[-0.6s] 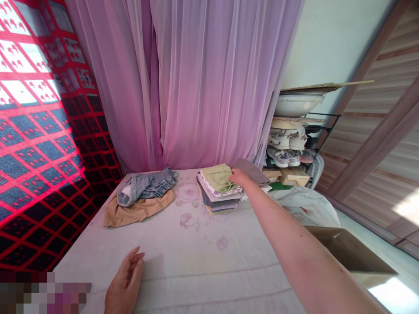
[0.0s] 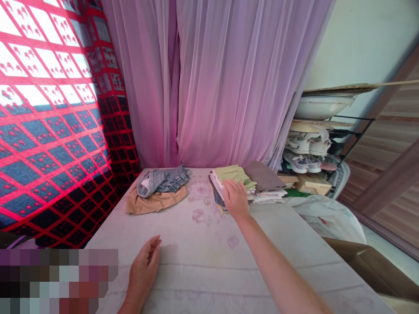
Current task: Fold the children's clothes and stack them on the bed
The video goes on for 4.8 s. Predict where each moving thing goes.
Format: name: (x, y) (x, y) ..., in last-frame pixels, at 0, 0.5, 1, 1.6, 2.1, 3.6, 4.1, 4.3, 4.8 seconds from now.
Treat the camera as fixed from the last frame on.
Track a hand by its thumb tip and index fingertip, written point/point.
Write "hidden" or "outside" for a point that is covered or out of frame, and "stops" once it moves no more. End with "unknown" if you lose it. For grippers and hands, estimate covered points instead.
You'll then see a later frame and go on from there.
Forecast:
blue denim shorts: (164, 181) (164, 181) (164, 181) (186, 201) (198, 240) (206, 244) (195, 249) (195, 249) (196, 263)
left hand: (158, 247)/(158, 239) (149, 214)/(149, 208) (148, 195)/(148, 195) (188, 196)/(190, 198) (188, 271)/(184, 291) (180, 255)/(179, 256) (151, 258)/(151, 263) (147, 251)/(155, 241) (173, 225)/(183, 202)
right hand: (222, 191)/(218, 186) (208, 235)/(201, 236) (208, 234)/(201, 237) (207, 239)/(213, 219) (233, 243)/(221, 234) (240, 241)/(241, 237) (239, 243)/(237, 245) (227, 224)/(228, 219) (215, 238)/(204, 236)

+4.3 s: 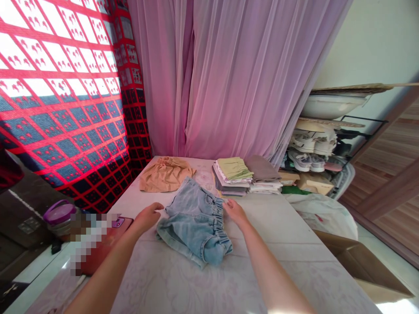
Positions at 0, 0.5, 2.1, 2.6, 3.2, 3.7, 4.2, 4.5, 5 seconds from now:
blue denim shorts: (195, 220) (195, 226) (198, 223) (197, 224) (203, 204) (186, 193) (190, 226) (192, 232) (192, 234)
left hand: (157, 215)/(163, 210) (178, 198)/(188, 182) (181, 190)/(179, 187) (184, 188)/(185, 183) (167, 153)/(166, 153) (125, 81)/(120, 81) (191, 179)/(189, 176) (177, 205)/(176, 205) (164, 223)/(161, 214)
right hand: (223, 204)/(225, 201) (211, 209)/(202, 207) (223, 199)/(225, 203) (224, 198)/(226, 200) (244, 173)/(244, 171) (265, 136)/(258, 136) (239, 206)/(238, 203) (222, 214)/(218, 211) (231, 239)/(228, 232)

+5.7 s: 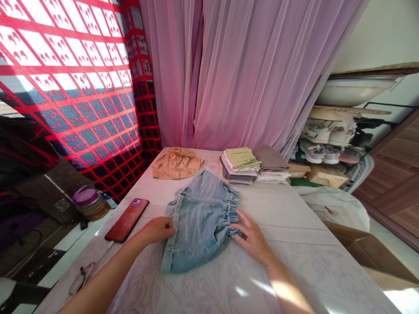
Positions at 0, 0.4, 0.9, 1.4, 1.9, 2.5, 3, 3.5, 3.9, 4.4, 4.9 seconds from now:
blue denim shorts: (202, 215) (204, 212) (204, 212) (201, 216) (209, 193) (211, 193) (218, 198) (219, 198) (217, 203) (215, 200) (214, 197)
left hand: (173, 231)/(168, 233) (182, 207)/(177, 210) (191, 205)/(187, 208) (181, 227)/(177, 202) (188, 176)/(188, 180) (186, 185)/(181, 183) (195, 199)/(191, 203) (192, 209)/(189, 210) (189, 208)/(188, 205) (189, 207)/(187, 206) (187, 209)/(185, 209)
right hand: (235, 234)/(230, 227) (235, 236)/(230, 227) (236, 235)/(230, 227) (231, 237)/(223, 234) (237, 189)/(239, 189) (238, 196)/(247, 194) (250, 198)/(256, 191) (204, 205)/(203, 209) (207, 179)/(205, 178) (203, 177)/(201, 176) (197, 191)/(195, 192)

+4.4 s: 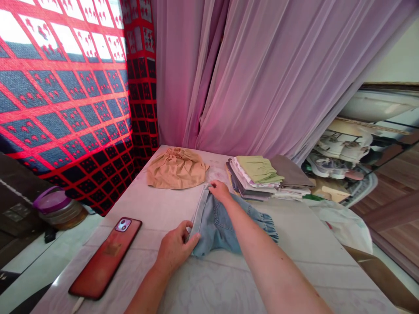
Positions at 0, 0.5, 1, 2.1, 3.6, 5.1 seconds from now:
left hand: (198, 234)/(194, 228) (195, 237)/(192, 235) (191, 232)/(192, 222) (196, 247)/(207, 230) (194, 244)/(207, 240) (197, 247)/(204, 232)
right hand: (210, 188)/(208, 186) (208, 210)/(204, 210) (207, 241)/(205, 226) (223, 232)/(221, 228) (231, 244)/(222, 221) (229, 225)/(225, 227)

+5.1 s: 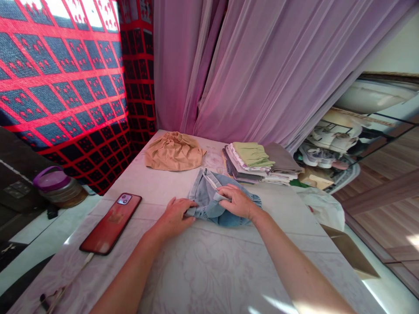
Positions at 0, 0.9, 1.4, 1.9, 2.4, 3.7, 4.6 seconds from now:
left hand: (192, 218)/(198, 207) (199, 198)/(196, 193) (216, 222)/(216, 206) (207, 220)/(208, 214) (210, 205)/(201, 189) (198, 191)/(194, 191) (184, 206)/(183, 197)
right hand: (221, 201)/(217, 202) (223, 193)/(219, 188) (220, 192)/(218, 187) (209, 188)/(203, 186) (212, 210)/(214, 207) (212, 218)/(209, 211) (219, 214)/(213, 214)

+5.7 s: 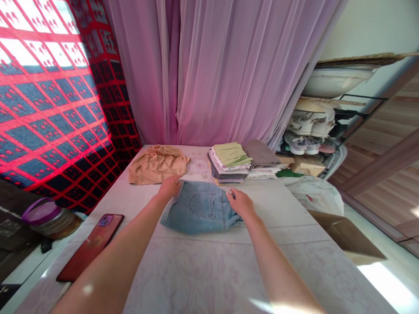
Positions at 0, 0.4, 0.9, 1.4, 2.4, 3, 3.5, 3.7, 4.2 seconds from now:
blue denim shorts: (202, 208) (201, 208) (205, 207) (204, 207) (202, 207) (209, 207) (221, 203) stops
left hand: (180, 183)/(182, 178) (180, 181)/(179, 180) (194, 200)/(191, 189) (195, 201)/(190, 188) (178, 206)/(172, 208) (195, 197)/(193, 193) (235, 211)/(230, 195) (229, 208)/(231, 202) (225, 232)/(231, 221)
right hand: (228, 193)/(228, 191) (226, 191)/(225, 192) (225, 192)/(226, 188) (201, 202)/(205, 191) (193, 212)/(195, 200) (205, 208)/(203, 199) (230, 182)/(227, 182) (227, 191)/(232, 181) (218, 180)/(222, 177)

